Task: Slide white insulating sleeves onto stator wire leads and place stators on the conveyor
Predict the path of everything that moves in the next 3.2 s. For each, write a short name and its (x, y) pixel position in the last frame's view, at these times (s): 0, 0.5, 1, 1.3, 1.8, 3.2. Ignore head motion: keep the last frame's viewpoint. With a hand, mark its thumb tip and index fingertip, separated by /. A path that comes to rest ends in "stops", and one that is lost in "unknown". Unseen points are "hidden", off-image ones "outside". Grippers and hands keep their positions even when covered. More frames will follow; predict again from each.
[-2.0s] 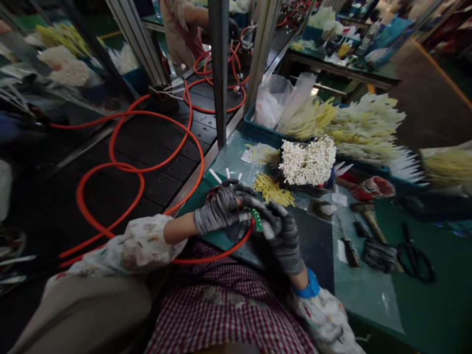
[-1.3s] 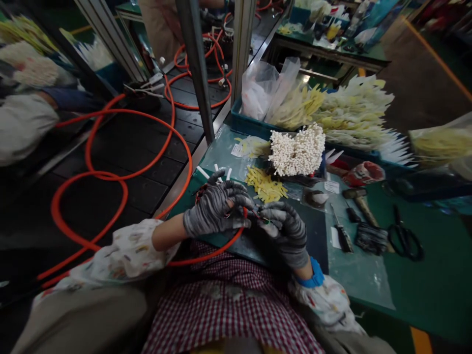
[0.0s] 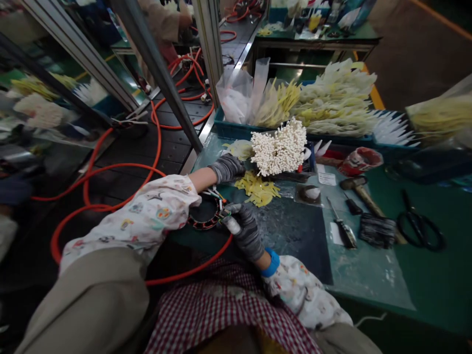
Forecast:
left hand: (240, 175)/(239, 173) (200, 203)/(204, 197) (191, 223)/(201, 221) (185, 221)/(199, 223) (190, 223)/(202, 223) (212, 226)/(208, 188)
right hand: (220, 215)/(222, 213) (233, 210)/(233, 212) (239, 209)/(237, 211) (237, 208)/(237, 210) (226, 214)/(231, 218) (209, 230)/(208, 222)

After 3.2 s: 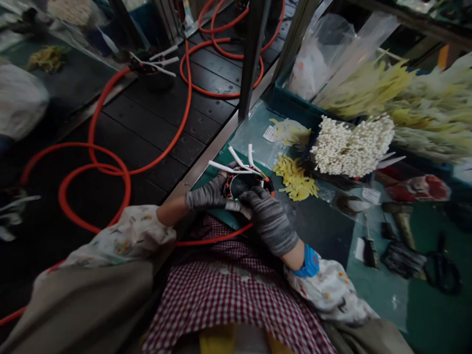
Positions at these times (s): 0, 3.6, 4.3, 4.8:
stator with white-sleeved leads and orange cable: (244, 187) (254, 205) (249, 217) (250, 219)
small white glue bottle: (358, 206) (327, 220) (262, 235) (265, 234)
left hand: (243, 203)/(248, 162) (251, 215)/(258, 185) (247, 226)/(245, 203) (247, 227)/(248, 208)
right hand: (235, 204)/(234, 196) (319, 223)/(322, 215) (254, 237)/(247, 228) (256, 233)/(252, 227)

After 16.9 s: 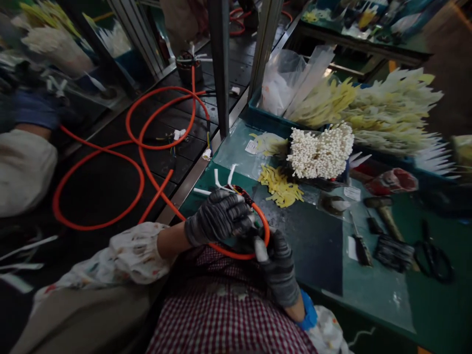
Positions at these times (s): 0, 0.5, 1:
left hand: (238, 217)/(250, 221) (236, 212)/(239, 220) (228, 219)/(238, 226)
right hand: (256, 242)/(264, 230) (262, 234)/(264, 225) (259, 235)/(264, 223)

